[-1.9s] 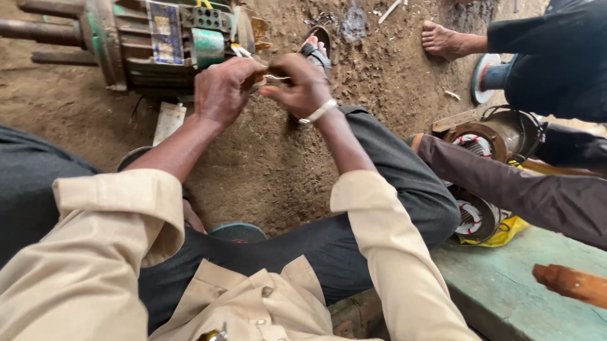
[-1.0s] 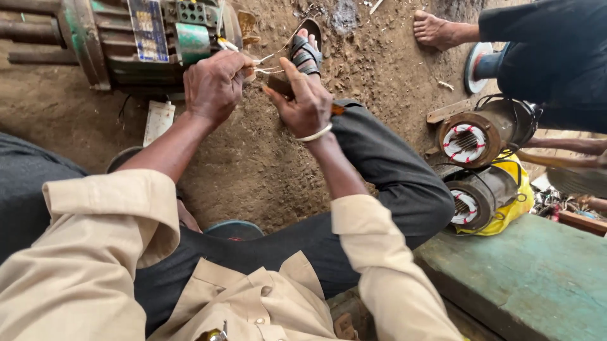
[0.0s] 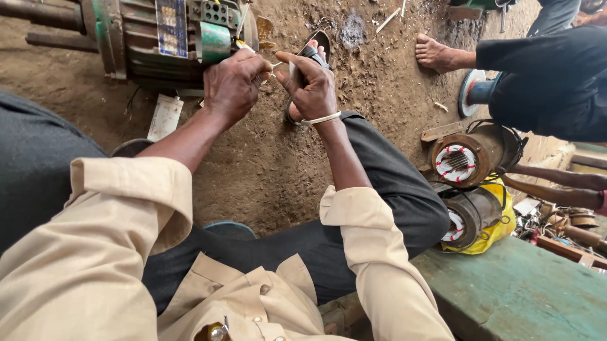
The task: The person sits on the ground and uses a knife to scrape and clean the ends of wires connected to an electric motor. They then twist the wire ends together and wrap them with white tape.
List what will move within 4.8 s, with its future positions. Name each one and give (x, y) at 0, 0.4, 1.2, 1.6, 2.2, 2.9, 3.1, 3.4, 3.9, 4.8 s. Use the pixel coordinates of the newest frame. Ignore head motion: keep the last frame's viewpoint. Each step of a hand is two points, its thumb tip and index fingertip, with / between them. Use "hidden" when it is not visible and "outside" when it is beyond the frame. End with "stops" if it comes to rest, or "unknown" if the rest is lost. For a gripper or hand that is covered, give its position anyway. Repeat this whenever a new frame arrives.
knife with orange handle: (293, 76) (308, 101) (289, 115) (287, 120) (305, 99) (328, 73) (277, 73) (305, 79) (294, 84) (277, 93)
white motor lead wires: (267, 64) (273, 64) (271, 65) (266, 62) (273, 63) (271, 65) (254, 56) (266, 69) (258, 61) (255, 42)
left hand: (267, 67)/(263, 74) (254, 64)/(267, 70) (257, 62)/(263, 71) (258, 60)/(263, 70) (257, 59)/(266, 69) (257, 61)/(264, 69) (264, 66)/(263, 70) (259, 67)/(260, 76) (256, 74)/(267, 64) (263, 59)/(267, 49)
right hand: (275, 72)/(277, 56) (301, 70)/(302, 71) (287, 97)/(296, 71) (292, 97)/(297, 79) (286, 90)/(288, 83) (301, 73)/(310, 59) (270, 84)/(283, 71) (280, 84)/(290, 65) (272, 86)/(278, 64) (270, 81)/(274, 57)

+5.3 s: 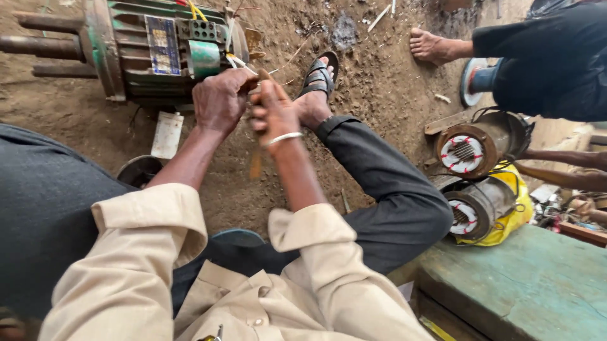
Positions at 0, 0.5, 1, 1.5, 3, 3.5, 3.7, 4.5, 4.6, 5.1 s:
knife with orange handle: (260, 123) (273, 81) (277, 92) (304, 92) (293, 73) (265, 78) (317, 105) (287, 96) (305, 85) (282, 145)
white motor lead wires: (247, 68) (249, 69) (257, 78) (263, 83) (254, 75) (237, 65) (255, 76) stops
left hand: (252, 76)/(256, 75) (251, 80)/(257, 80) (253, 81)/(258, 82) (251, 81)/(256, 90) (248, 77)/(249, 88) (249, 74)/(250, 85) (245, 74)/(250, 85) (245, 74)/(252, 81) stops
right hand: (276, 89)/(278, 84) (274, 78)/(281, 70) (272, 90)/(278, 83) (282, 104)/(294, 90) (268, 72)/(273, 60) (255, 76)/(272, 85) (297, 67)/(303, 79) (273, 94)/(283, 86) (292, 98)/(296, 78) (287, 98)/(290, 83)

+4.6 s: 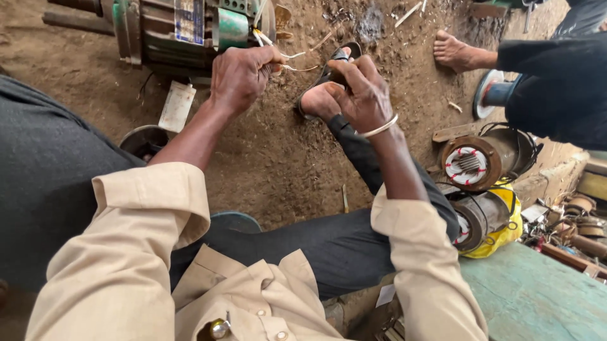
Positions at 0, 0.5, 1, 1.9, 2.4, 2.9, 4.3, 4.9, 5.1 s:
knife with orange handle: (336, 78) (301, 135) (305, 126) (367, 77) (317, 63) hidden (333, 85) (303, 65) (314, 60)
white motor lead wires: (285, 60) (284, 60) (284, 63) (286, 60) (276, 57) (275, 58) (272, 51) (276, 70) (282, 68)
left hand: (273, 58)/(279, 66) (272, 56)/(277, 63) (270, 55)/(275, 68) (278, 67)/(281, 64) (251, 19)/(245, 14) (250, 31)/(248, 25) (270, 91)/(251, 87) (265, 14)/(268, 4) (282, 30)/(285, 21)
right hand: (321, 89)/(327, 69) (313, 88)/(317, 74) (312, 74)/(320, 66) (346, 78)/(356, 67) (310, 60)/(311, 49) outside/(282, 1) (348, 54)/(351, 46) (308, 31)/(305, 20) (318, 31)/(315, 21)

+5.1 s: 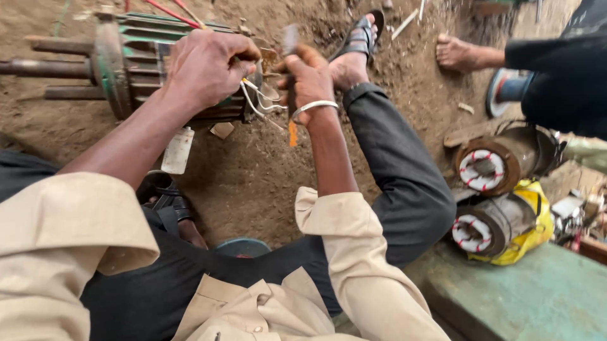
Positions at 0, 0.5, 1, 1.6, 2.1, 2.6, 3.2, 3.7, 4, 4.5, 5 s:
knife with orange handle: (291, 87) (289, 107) (318, 103) (261, 113) (285, 100) (272, 80) (283, 93) (272, 114) (261, 105) (326, 69) (254, 136)
white motor lead wires: (258, 99) (259, 100) (265, 103) (258, 100) (256, 104) (252, 103) (253, 107) (249, 114) (246, 116) (247, 119) (241, 94)
left hand: (249, 66)/(252, 57) (258, 64)/(259, 60) (256, 61)/(260, 57) (256, 96)/(260, 93) (251, 91)/(254, 85) (246, 81)/(253, 76) (250, 87)/(253, 83) (240, 98)/(249, 93) (234, 99)/(247, 96) (244, 104)/(250, 93) (247, 80)/(250, 66)
right hand: (292, 59)/(289, 49) (267, 104)/(288, 94) (305, 100)/(320, 94) (287, 118)/(277, 128) (264, 99)/(277, 95) (261, 82)/(266, 84) (275, 99)/(281, 93) (268, 125)/(294, 107) (255, 119)/(268, 91) (267, 122)/(274, 98) (274, 80)/(260, 96)

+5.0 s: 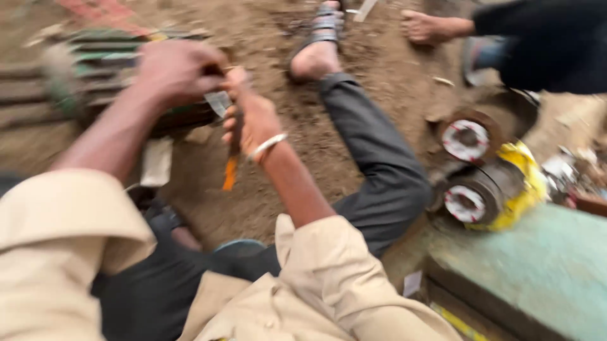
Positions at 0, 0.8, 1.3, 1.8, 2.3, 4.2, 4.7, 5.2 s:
knife with orange handle: (234, 142) (281, 125) (250, 140) (248, 130) (245, 123) (228, 93) (238, 106) (236, 112)
white motor lead wires: (216, 100) (226, 101) (220, 101) (225, 97) (224, 96) (193, 113) (221, 126) (225, 125)
left hand: (219, 86)/(221, 71) (223, 85)/(224, 74) (220, 81)/(223, 69) (226, 81)/(223, 73) (226, 80)/(225, 71) (199, 99)/(202, 97) (211, 108)/(216, 97) (212, 109)/(226, 103)
right hand: (246, 83)/(235, 101) (265, 78)/(264, 88) (246, 118)/(251, 89) (252, 105)/(259, 80) (250, 95)/(257, 74) (211, 105)/(221, 92) (229, 117)/(236, 101) (237, 128)/(243, 114)

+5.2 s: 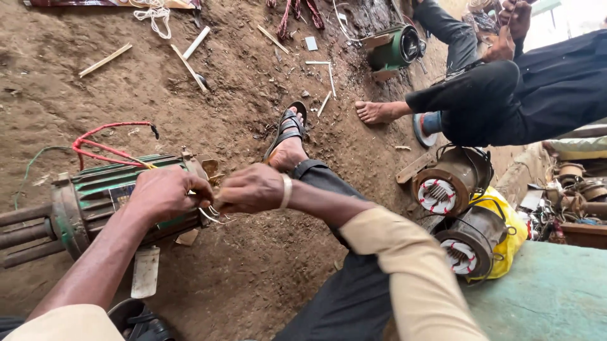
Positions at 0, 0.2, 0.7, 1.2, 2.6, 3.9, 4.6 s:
knife with orange handle: (220, 201) (226, 193) (235, 202) (242, 209) (231, 185) (262, 169) (229, 216)
white motor lead wires: (211, 213) (212, 212) (213, 214) (205, 198) stops
left hand: (198, 202)/(209, 194) (202, 207)/(207, 198) (201, 205)/(202, 197) (201, 187)/(203, 177) (196, 194)/(201, 190) (201, 188)/(201, 183) (200, 185)/(203, 179)
right hand: (223, 214)/(226, 201) (244, 215)/(238, 190) (225, 208)/(216, 194) (221, 190)/(226, 191) (221, 195)/(233, 185) (233, 176)/(248, 171) (217, 209)/(219, 175)

